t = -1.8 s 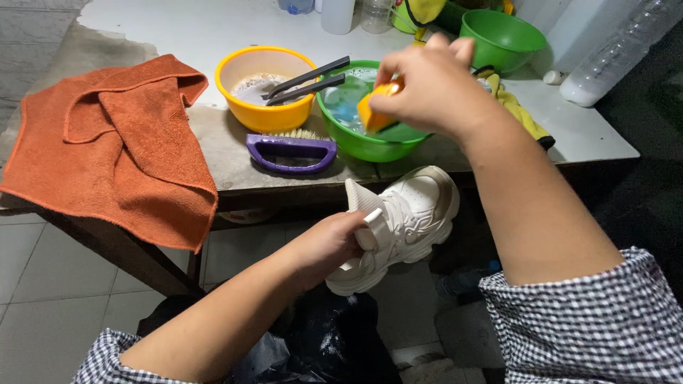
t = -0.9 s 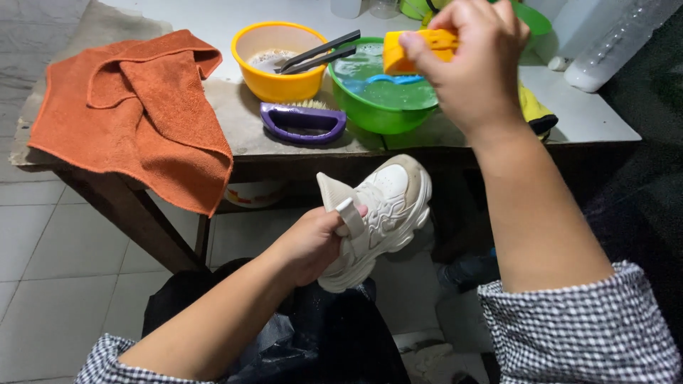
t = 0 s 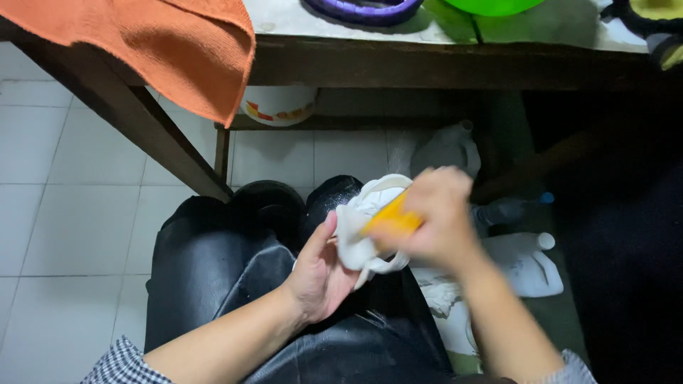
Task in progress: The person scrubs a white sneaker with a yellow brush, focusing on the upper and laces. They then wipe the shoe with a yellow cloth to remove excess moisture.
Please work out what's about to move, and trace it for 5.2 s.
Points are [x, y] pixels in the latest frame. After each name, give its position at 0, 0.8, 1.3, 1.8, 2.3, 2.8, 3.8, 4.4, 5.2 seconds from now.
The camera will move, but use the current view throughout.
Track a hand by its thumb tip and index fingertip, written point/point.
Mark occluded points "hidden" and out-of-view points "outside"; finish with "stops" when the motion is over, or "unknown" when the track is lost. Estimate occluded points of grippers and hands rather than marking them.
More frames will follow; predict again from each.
white sneaker: [365, 219] [365, 228] [355, 222] [356, 233] [352, 223] [355, 228] [361, 229] [354, 218] [358, 236]
yellow scrub brush: [395, 217] [407, 216] [383, 232] [397, 208] [361, 254] [378, 252] [373, 272] [343, 259] [420, 208]
left hand: [333, 214]/[376, 208] [351, 235]/[379, 217] [340, 218]/[371, 214] [330, 197]/[382, 204] [345, 201]/[384, 210] [342, 199]/[386, 214] [344, 213]/[395, 225] [339, 206]/[394, 221] [317, 196]/[395, 204]
right hand: [369, 236]/[399, 221] [387, 220]/[423, 224] [352, 252]/[393, 242] [381, 199]/[410, 211] [334, 279]/[374, 262] [356, 265]/[397, 263] [349, 301]/[391, 293] [325, 264]/[366, 264] [408, 198]/[434, 207]

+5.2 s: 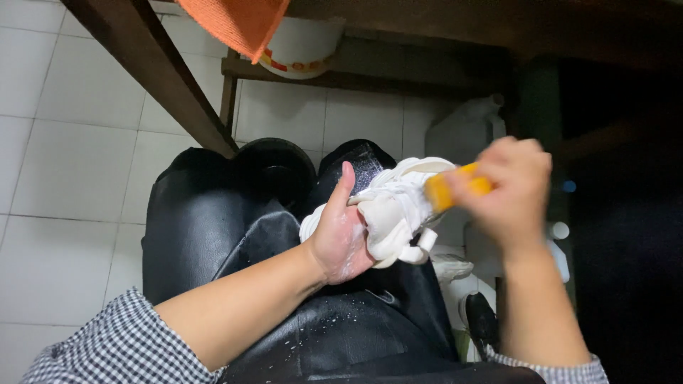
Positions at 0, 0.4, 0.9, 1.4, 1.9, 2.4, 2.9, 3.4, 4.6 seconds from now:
white sneaker: [386, 210] [394, 210] [391, 204] [387, 209] [380, 193] [383, 209] stops
yellow scrub brush: [457, 186] [449, 207] [395, 260] [437, 199] [358, 245] [438, 178] [458, 196] [457, 189] [447, 189]
left hand: [346, 162]/[431, 180] [396, 191]/[427, 199] [381, 177]/[434, 190] [368, 173]/[439, 206] [347, 169]/[418, 199] [343, 159]/[430, 178] [386, 205]/[390, 203] [386, 197]/[386, 194] [377, 176]/[415, 183]
right hand: [445, 174]/[472, 186] [433, 195]/[461, 212] [367, 290]/[416, 280] [426, 181]/[452, 202] [325, 263]/[375, 264] [430, 157]/[457, 181] [455, 176]/[480, 207] [459, 164]/[474, 197] [444, 169]/[468, 194]

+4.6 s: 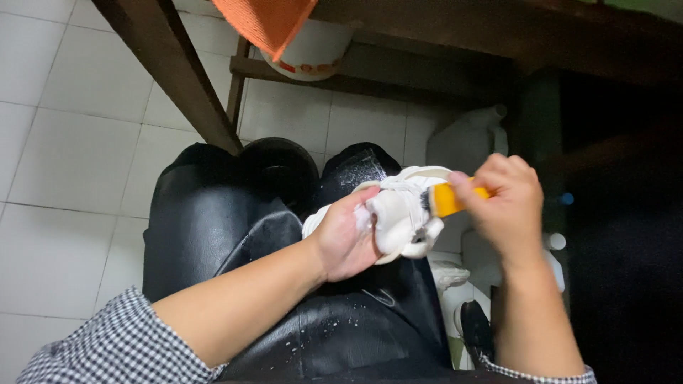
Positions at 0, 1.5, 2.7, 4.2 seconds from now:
white sneaker: [393, 213] [391, 193] [377, 203] [398, 211]
yellow scrub brush: [452, 196] [384, 232] [400, 209] [431, 173]
left hand: [384, 181]/[421, 189] [393, 173]/[410, 199] [365, 156]/[415, 218] [348, 148]/[388, 227]
right hand: [451, 177]/[474, 202] [353, 278]/[396, 270] [400, 198]/[431, 220] [438, 153]/[478, 196]

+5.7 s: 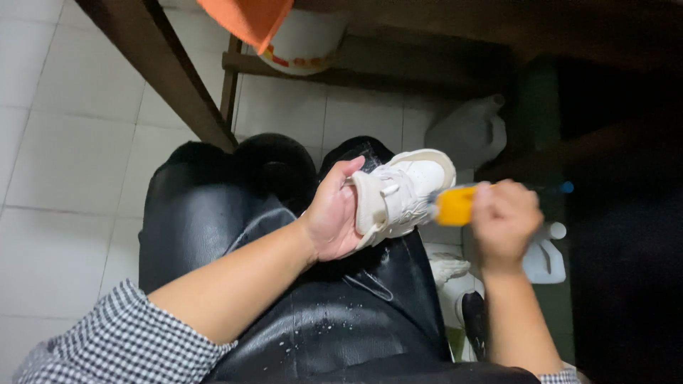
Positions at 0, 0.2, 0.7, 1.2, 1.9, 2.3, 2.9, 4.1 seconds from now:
white sneaker: [397, 197] [398, 193] [402, 205] [397, 221] [397, 237] [397, 244] [401, 247] [401, 208]
yellow scrub brush: [459, 205] [402, 242] [506, 182] [537, 198] [513, 202] [494, 210] [490, 207] [521, 181]
left hand: [363, 155]/[415, 177] [361, 156]/[408, 177] [357, 170]/[411, 184] [370, 218]/[415, 225] [388, 275]/[389, 292] [391, 280]/[390, 296] [386, 285]/[385, 298] [364, 185]/[409, 195]
right hand: [479, 187]/[478, 212] [388, 253]/[397, 270] [530, 161]/[532, 197] [583, 161]/[569, 203] [531, 163]/[551, 206] [509, 167]/[536, 218] [494, 169]/[515, 202] [542, 151]/[549, 185]

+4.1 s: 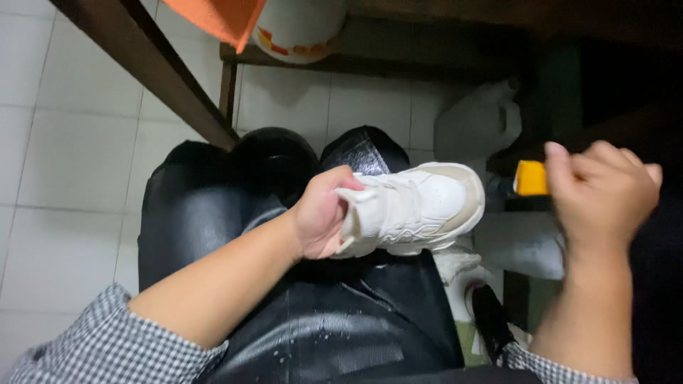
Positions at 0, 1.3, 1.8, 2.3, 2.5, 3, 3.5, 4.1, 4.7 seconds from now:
white sneaker: [403, 211] [410, 233] [406, 233] [415, 228] [416, 226] [409, 197] [605, 151] [494, 179] [364, 246]
yellow scrub brush: [536, 178] [532, 321] [515, 305] [480, 287] [481, 277] [523, 222] outside outside [412, 218]
left hand: [363, 187]/[413, 197] [321, 180]/[386, 198] [325, 184]/[389, 205] [347, 144]/[440, 195] [361, 171]/[398, 241] [360, 165]/[369, 191] [605, 28]/[613, 79] [471, 90]/[464, 141] [370, 184]/[357, 228]
right hand: [560, 145]/[568, 182] [547, 344]/[582, 239] [503, 297]/[510, 240] [484, 250]/[437, 168] [479, 243]/[441, 180] [553, 169]/[505, 157] outside outside [389, 246]/[396, 231]

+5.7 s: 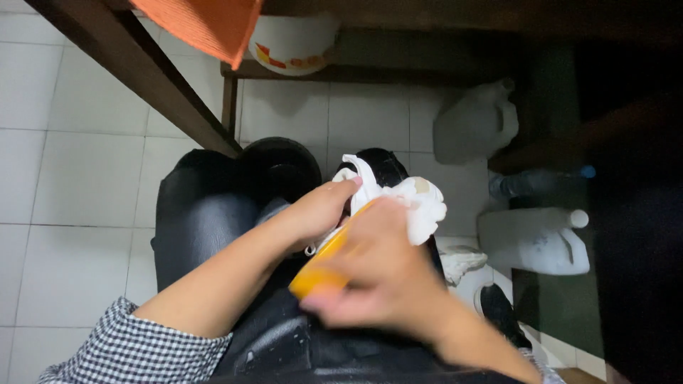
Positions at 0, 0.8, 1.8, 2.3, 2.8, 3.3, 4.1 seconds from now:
white sneaker: [374, 203] [351, 250] [365, 239] [375, 212] [381, 280] [377, 258] [382, 252]
yellow scrub brush: [329, 261] [380, 217] [430, 206] [398, 226] [480, 227] [447, 229] [452, 202]
left hand: [364, 190]/[367, 217] [358, 182]/[349, 213] [339, 195]/[371, 210] [377, 184]/[394, 195] [348, 282]/[389, 267] [373, 254]/[389, 225] [384, 230]/[390, 214]
right hand: [299, 298]/[308, 279] [365, 243]/[380, 216] [421, 212]/[424, 199] [369, 275]/[385, 252] [474, 238]/[472, 231] [444, 227]/[448, 224] [441, 192]/[447, 195]

